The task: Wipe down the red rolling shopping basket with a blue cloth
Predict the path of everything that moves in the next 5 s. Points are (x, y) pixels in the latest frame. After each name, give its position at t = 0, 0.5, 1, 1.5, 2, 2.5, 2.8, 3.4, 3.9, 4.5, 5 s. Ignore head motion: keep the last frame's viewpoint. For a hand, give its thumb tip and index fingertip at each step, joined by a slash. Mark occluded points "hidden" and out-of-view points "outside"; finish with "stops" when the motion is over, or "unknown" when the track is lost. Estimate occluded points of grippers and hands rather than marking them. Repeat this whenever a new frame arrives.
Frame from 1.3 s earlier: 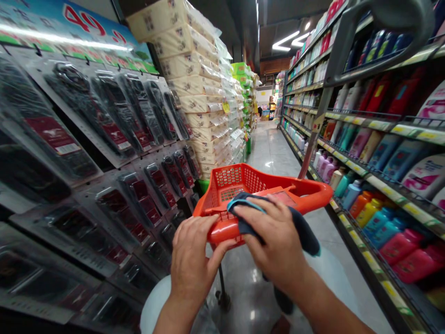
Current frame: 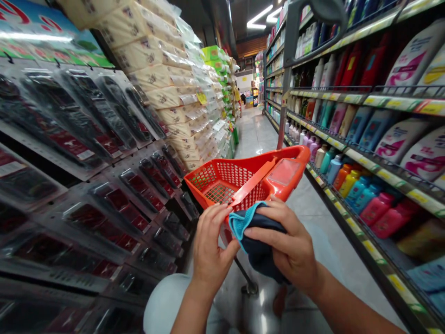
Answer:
red rolling shopping basket: (236, 190) (244, 187) (239, 189) (238, 185) (242, 179) (242, 181) (243, 182) (246, 180) (245, 182) (248, 180) (251, 177)
blue and navy cloth: (259, 237) (288, 215) (299, 213) (314, 188) (305, 187) (272, 197) (268, 194) (273, 201) (275, 205) (263, 211) (249, 218)
left hand: (239, 234)/(230, 209) (241, 228)/(228, 201) (251, 211)/(238, 191) (242, 200)/(235, 189) (221, 199)/(219, 193) (215, 210)/(214, 213) (218, 210)/(217, 213) (218, 208)/(217, 210) (219, 207)/(218, 210) (221, 207)/(220, 208) (226, 209)/(226, 205)
right hand: (272, 224)/(249, 224) (295, 200)/(271, 194) (311, 197)/(288, 196) (299, 179)/(286, 177) (273, 178)/(264, 181) (257, 191)/(249, 188) (278, 185)/(277, 177) (280, 196)/(281, 185) (277, 203)/(282, 191) (257, 212)/(256, 202) (238, 224)/(236, 211)

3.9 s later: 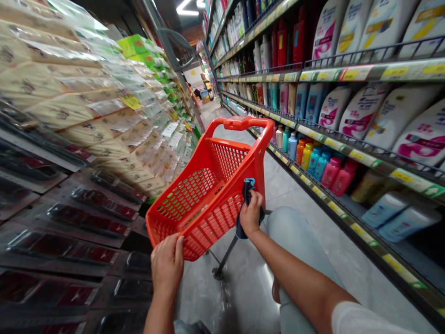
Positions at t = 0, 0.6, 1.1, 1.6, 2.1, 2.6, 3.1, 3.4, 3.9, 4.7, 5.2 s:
red rolling shopping basket: (209, 193) (211, 190) (212, 186) (214, 189) (215, 190) (216, 186) (216, 189) (217, 188) (221, 186) (213, 188) (197, 202)
blue and navy cloth: (247, 206) (236, 217) (223, 231) (219, 237) (216, 240) (217, 221) (242, 207) (236, 253) (233, 251) (225, 258) (221, 298)
left hand: (181, 236)/(184, 237) (185, 235)/(186, 235) (190, 236)/(192, 229) (193, 239)/(194, 227) (193, 252)/(194, 233) (197, 252)/(200, 243) (212, 253)/(215, 245) (204, 250)/(202, 237) (200, 242)/(199, 233) (196, 252)/(195, 235) (204, 282)/(203, 271)
right hand: (249, 202)/(250, 189) (231, 221)/(227, 210) (213, 242)/(206, 230) (218, 239)/(216, 225) (217, 223)/(219, 217) (218, 228)/(203, 221) (232, 212)/(220, 206) (227, 230)/(218, 227) (236, 248)/(228, 247) (230, 256)/(222, 252) (200, 256)/(204, 259)

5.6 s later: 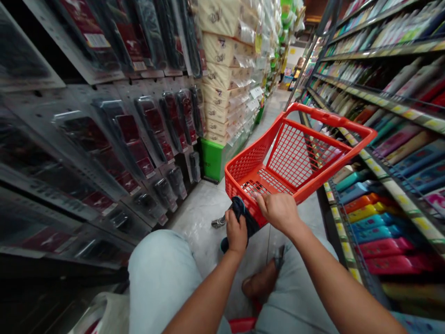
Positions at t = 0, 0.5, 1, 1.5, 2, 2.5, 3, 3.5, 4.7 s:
red rolling shopping basket: (285, 162) (281, 166) (280, 165) (271, 161) (274, 165) (262, 165) (264, 169) (264, 165) (270, 159)
blue and navy cloth: (240, 221) (240, 224) (241, 216) (239, 214) (238, 212) (239, 216) (246, 209) (252, 210) (248, 188)
left hand: (243, 213)/(242, 209) (236, 210)/(235, 204) (234, 201)/(230, 195) (230, 195)/(227, 191) (241, 199)/(241, 196) (240, 197)/(242, 195) (248, 199)/(247, 195) (252, 192)/(250, 185) (247, 186)/(249, 179)
right hand: (255, 194)/(265, 205) (248, 203)/(263, 214) (254, 212)/(272, 220) (250, 205)/(261, 206) (277, 220)/(290, 225) (251, 206)/(261, 216) (258, 189)/(263, 201) (259, 196)/(262, 204) (259, 196)/(261, 207)

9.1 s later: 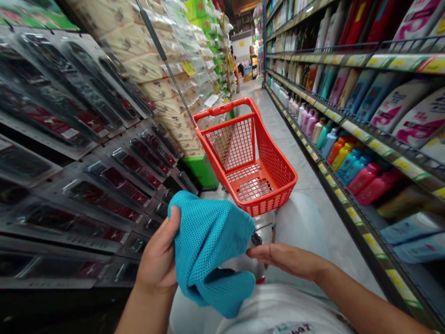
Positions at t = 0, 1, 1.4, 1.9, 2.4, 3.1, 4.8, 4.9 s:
blue and navy cloth: (209, 250) (225, 227) (220, 208) (210, 209) (225, 195) (230, 208) (232, 238) (230, 234)
left hand: (182, 207)/(194, 212) (185, 199)/(180, 207) (180, 193)/(166, 197) (171, 195)/(166, 176) (170, 188)/(172, 178) (215, 176)/(206, 186) (199, 235)/(229, 211) (202, 232)/(237, 214)
right hand: (268, 246)/(247, 253) (277, 176)/(289, 192) (257, 174)/(266, 176) (251, 184)/(248, 168) (261, 140)/(267, 148) (223, 167)/(232, 183) (229, 222)/(221, 222) (228, 218)/(223, 213)

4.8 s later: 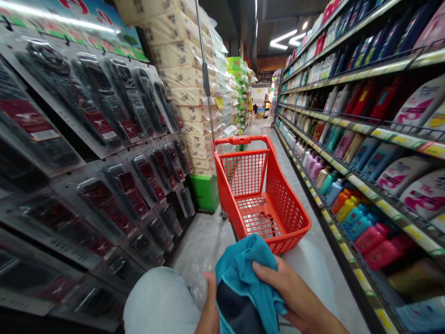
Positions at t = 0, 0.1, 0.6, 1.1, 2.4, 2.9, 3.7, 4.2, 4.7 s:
red rolling shopping basket: (259, 198) (259, 198) (259, 198) (246, 190) (238, 193) (232, 193) (231, 198) stops
blue and navy cloth: (247, 283) (244, 277) (216, 235) (230, 198) hidden (229, 224) (183, 205) (203, 215) (203, 239)
left hand: (211, 271)/(241, 247) (214, 267)/(251, 252) (220, 232)/(221, 227) (230, 201)/(232, 194) unknown
right hand: (250, 262)/(237, 259) (245, 256)/(237, 249) (244, 242)/(244, 221) (254, 234)/(256, 246) (261, 205)/(270, 219) (259, 206)/(268, 218) (264, 207)/(274, 218) (266, 206)/(276, 217) (269, 205)/(278, 215)

